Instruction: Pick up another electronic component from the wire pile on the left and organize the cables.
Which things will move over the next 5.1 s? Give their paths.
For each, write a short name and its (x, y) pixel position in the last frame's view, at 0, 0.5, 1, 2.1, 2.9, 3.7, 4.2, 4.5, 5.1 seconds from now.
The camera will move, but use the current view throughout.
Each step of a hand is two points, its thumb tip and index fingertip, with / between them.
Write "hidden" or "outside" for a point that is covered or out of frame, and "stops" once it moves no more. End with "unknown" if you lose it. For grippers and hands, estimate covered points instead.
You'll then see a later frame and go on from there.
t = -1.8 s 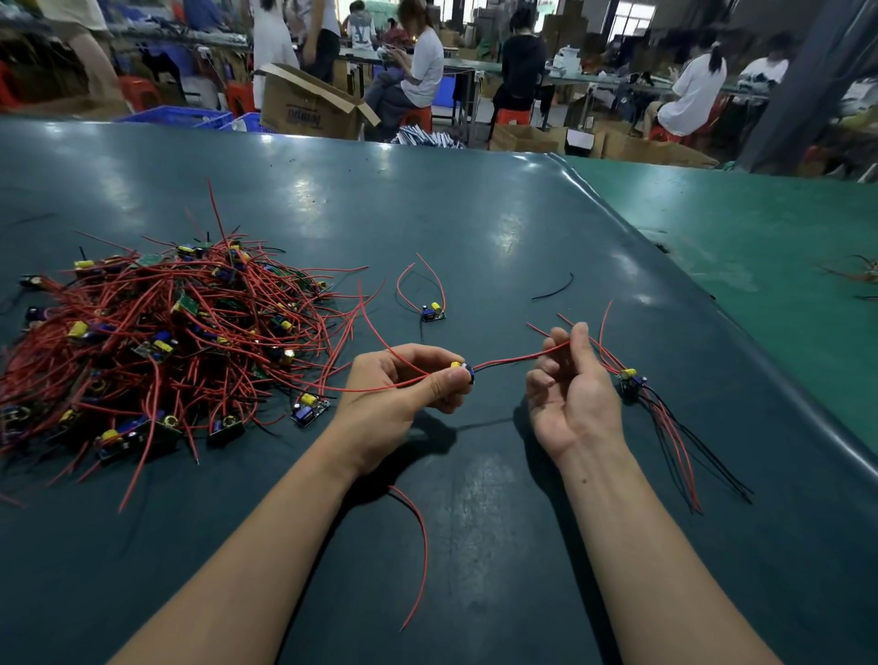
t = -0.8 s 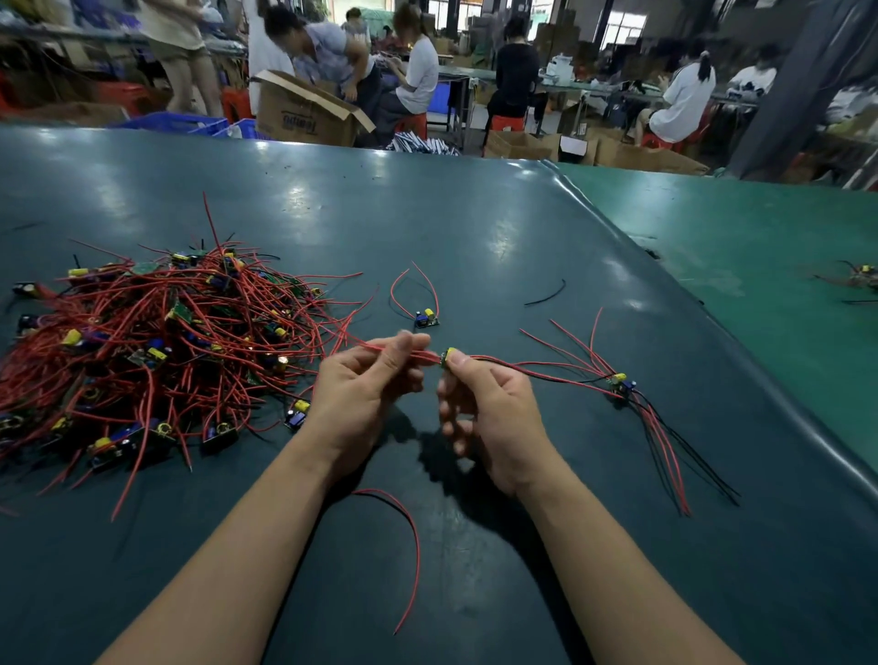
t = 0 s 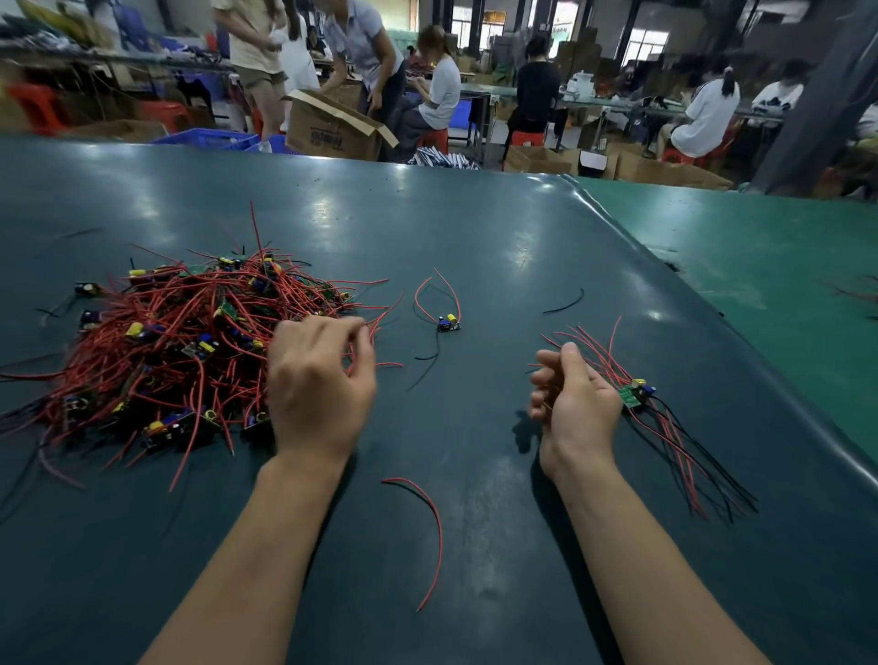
small circuit board with red and black wires: hidden hidden (423, 354) (471, 350) (446, 348) (469, 366) (466, 367) (444, 342) (436, 336)
left hand: (357, 331)/(356, 324) (329, 348)/(328, 345) (435, 356)/(444, 350) (453, 355)/(463, 353) (448, 363)/(444, 340) (471, 378)/(464, 357) (479, 384)/(464, 361) (451, 355)/(434, 340) (428, 336)/(419, 329)
right hand: (565, 343)/(538, 358) (548, 342)/(523, 363) (438, 409)/(440, 363) (491, 346)/(467, 357) (499, 348)/(489, 355) (549, 342)/(541, 358) (590, 344)/(576, 339) (548, 324)/(515, 343) (601, 339)/(595, 338)

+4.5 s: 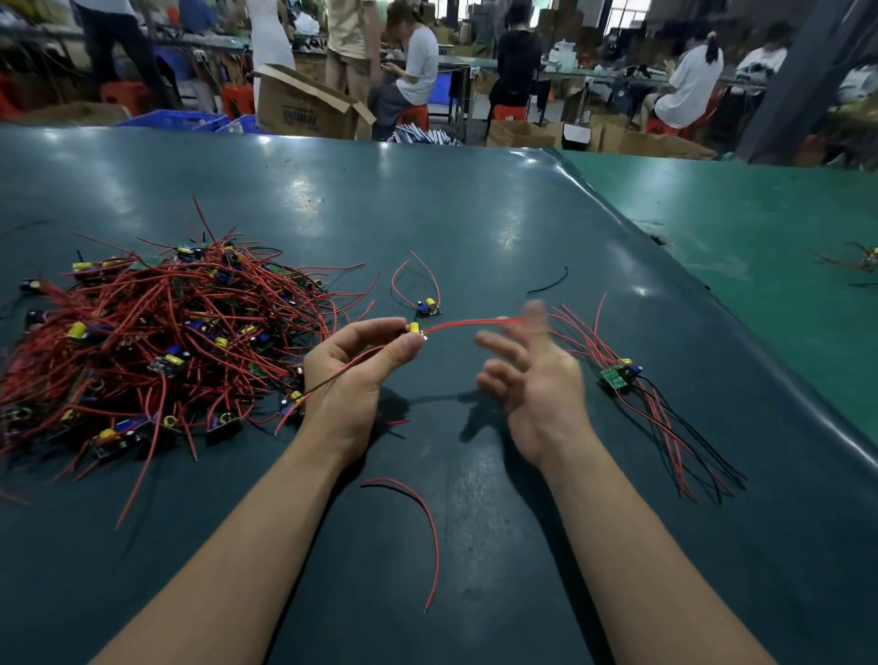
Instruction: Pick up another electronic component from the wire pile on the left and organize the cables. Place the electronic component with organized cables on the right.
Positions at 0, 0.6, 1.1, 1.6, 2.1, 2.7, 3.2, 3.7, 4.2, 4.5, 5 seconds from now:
small circuit board with red and black wires: (414, 330) (405, 324) (425, 339) (454, 349) (456, 373) (407, 321) (491, 337) (586, 363) stops
left hand: (426, 343)/(408, 327) (401, 323)/(391, 316) (423, 341)/(410, 321) (449, 349)/(444, 340) (449, 365)/(442, 365) (392, 324)/(390, 311) (395, 329)/(400, 325) (353, 316)/(350, 311) (286, 343)/(262, 337) (285, 343)/(267, 348) (438, 364)/(434, 374)
right hand: (528, 305)/(494, 327) (583, 319)/(577, 319) (456, 337)/(442, 330) (478, 325)/(473, 338) (534, 333)/(526, 324) (535, 305)/(492, 347) (495, 324)/(483, 364) (567, 332)/(542, 341) (496, 344)/(480, 357) (489, 344)/(476, 359) (441, 378)/(451, 308)

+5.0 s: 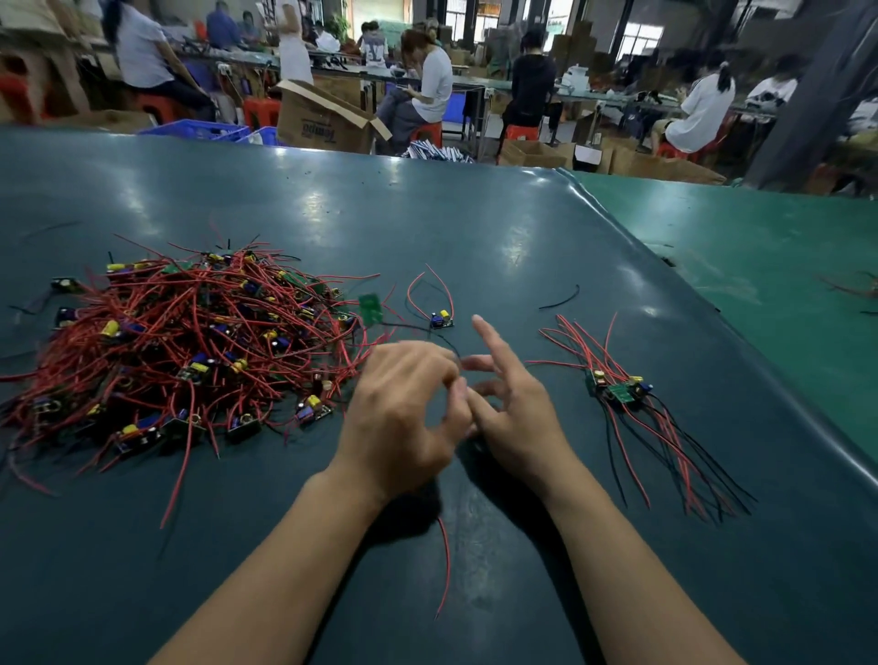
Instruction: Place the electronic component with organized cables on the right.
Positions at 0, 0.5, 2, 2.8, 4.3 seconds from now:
small circuit board with red and black wires: (370, 310) (460, 338) (458, 358) (462, 353) (455, 365)
left hand: (455, 373)/(450, 383) (498, 430)/(493, 436) (453, 367)/(452, 342) (462, 372)/(453, 356) (456, 376)/(454, 361)
right hand: (454, 388)/(467, 319) (468, 360)/(468, 315) (452, 367)/(456, 345) (458, 364)/(459, 345) (541, 347)/(548, 328)

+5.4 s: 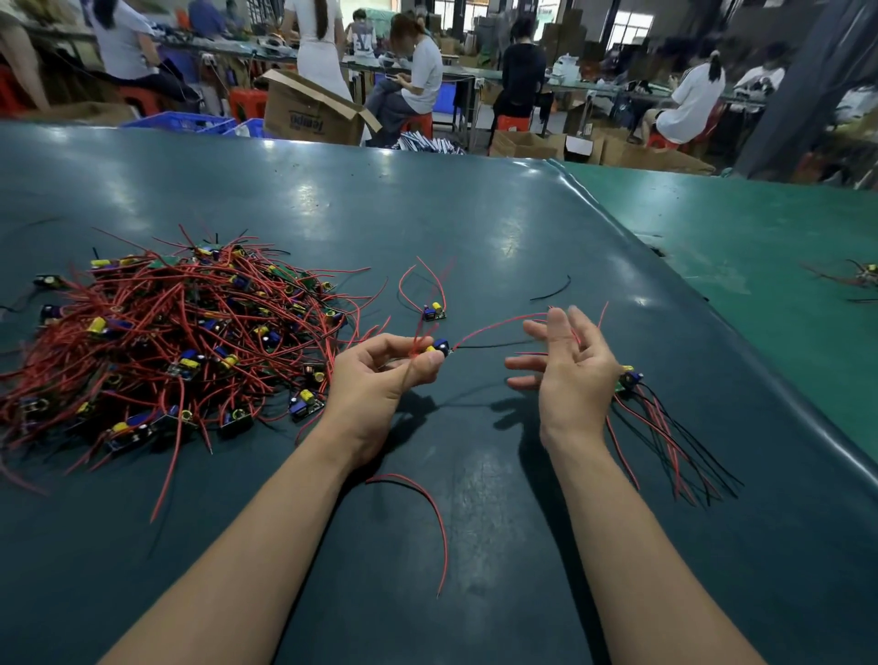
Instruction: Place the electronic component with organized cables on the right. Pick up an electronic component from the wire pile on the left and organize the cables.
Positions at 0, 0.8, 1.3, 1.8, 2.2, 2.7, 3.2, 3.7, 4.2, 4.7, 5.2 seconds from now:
small circuit board with red and black wires: (439, 348) (460, 365) (459, 365) (456, 365) (435, 337) (449, 340) (453, 356) (467, 368) (450, 350) (611, 349) (611, 363)
left hand: (444, 360)/(434, 349) (459, 385)/(451, 369) (456, 379)/(443, 370) (455, 382)/(442, 370) (432, 350)/(425, 340) (441, 349)/(450, 320) (462, 368)/(453, 341) (466, 378)/(464, 359) (443, 365)/(457, 322) (371, 325)/(368, 307) (335, 349)/(326, 353)
right hand: (554, 313)/(553, 309) (500, 342)/(494, 356) (537, 325)/(551, 327) (554, 330)/(556, 313) (601, 337)/(600, 336) (446, 354)/(446, 329) (476, 335)/(462, 333) (578, 319)/(565, 323) (451, 348)/(440, 354) (591, 344)/(597, 345) (516, 342)/(510, 345)

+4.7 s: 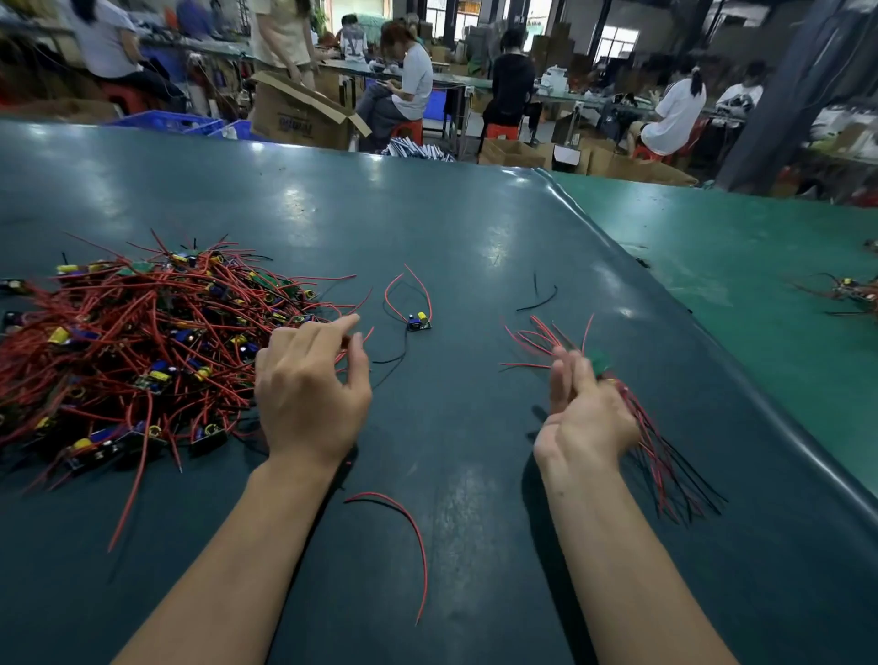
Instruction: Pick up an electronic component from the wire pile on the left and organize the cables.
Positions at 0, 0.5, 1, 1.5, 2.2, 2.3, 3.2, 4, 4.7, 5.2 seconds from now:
small circuit board with red and black wires: hidden hidden (434, 386) (487, 374) (467, 359) (479, 352) (425, 355) (398, 356) (404, 361) (395, 353)
small circuit board with red and black wires: hidden hidden hidden hidden (331, 319) (347, 292) stops
left hand: (352, 337)/(349, 318) (315, 360)/(306, 364) (429, 367)/(426, 339) (436, 378)/(427, 348) (266, 323)/(186, 315) (307, 333)/(273, 295) (433, 372)/(419, 324) (411, 366)/(407, 357) (413, 368)/(409, 361) (407, 361)/(404, 336)
right hand: (575, 357)/(582, 359) (501, 354)/(494, 358) (414, 419)/(399, 355) (486, 335)/(454, 348) (470, 359)/(464, 339) (483, 355)/(480, 338) (456, 356)/(431, 355) (460, 351)/(445, 349) (510, 354)/(504, 339) (452, 381)/(460, 355)

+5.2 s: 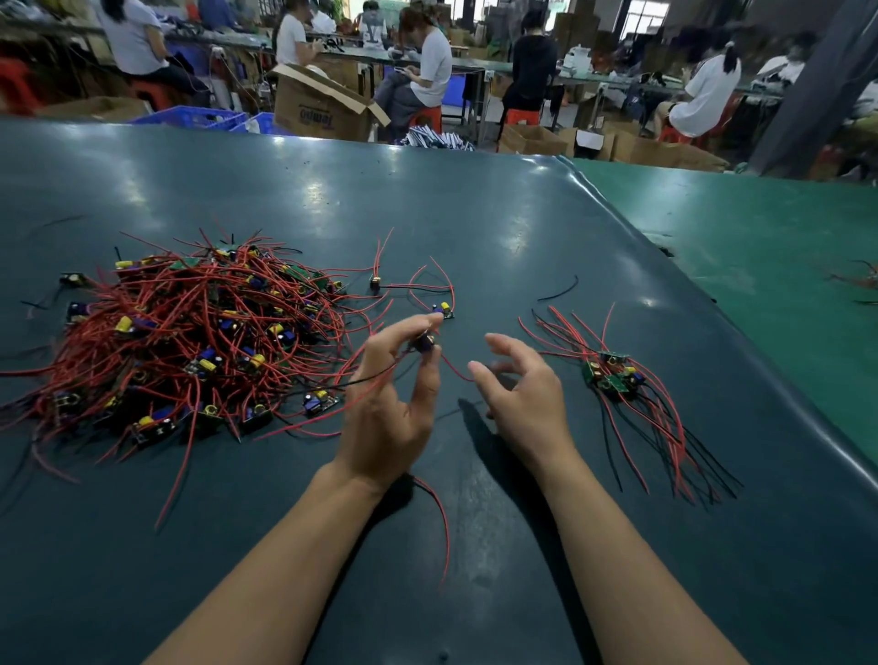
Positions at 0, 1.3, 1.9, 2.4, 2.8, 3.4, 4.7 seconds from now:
small circuit board with red and black wires: (424, 341) (443, 416) (446, 419) (449, 425) (455, 400) (436, 347) (440, 349)
left hand: (436, 349)/(433, 325) (461, 406)/(445, 415) (463, 409)/(445, 419) (467, 414)/(445, 422) (467, 389)/(459, 413) (446, 356)/(443, 358) (453, 359)/(443, 371)
right hand: (476, 368)/(483, 343) (499, 350)/(496, 343) (502, 342)/(521, 354) (512, 336)/(519, 356) (550, 329)/(544, 349) (482, 348)/(467, 346) (576, 330)/(551, 332)

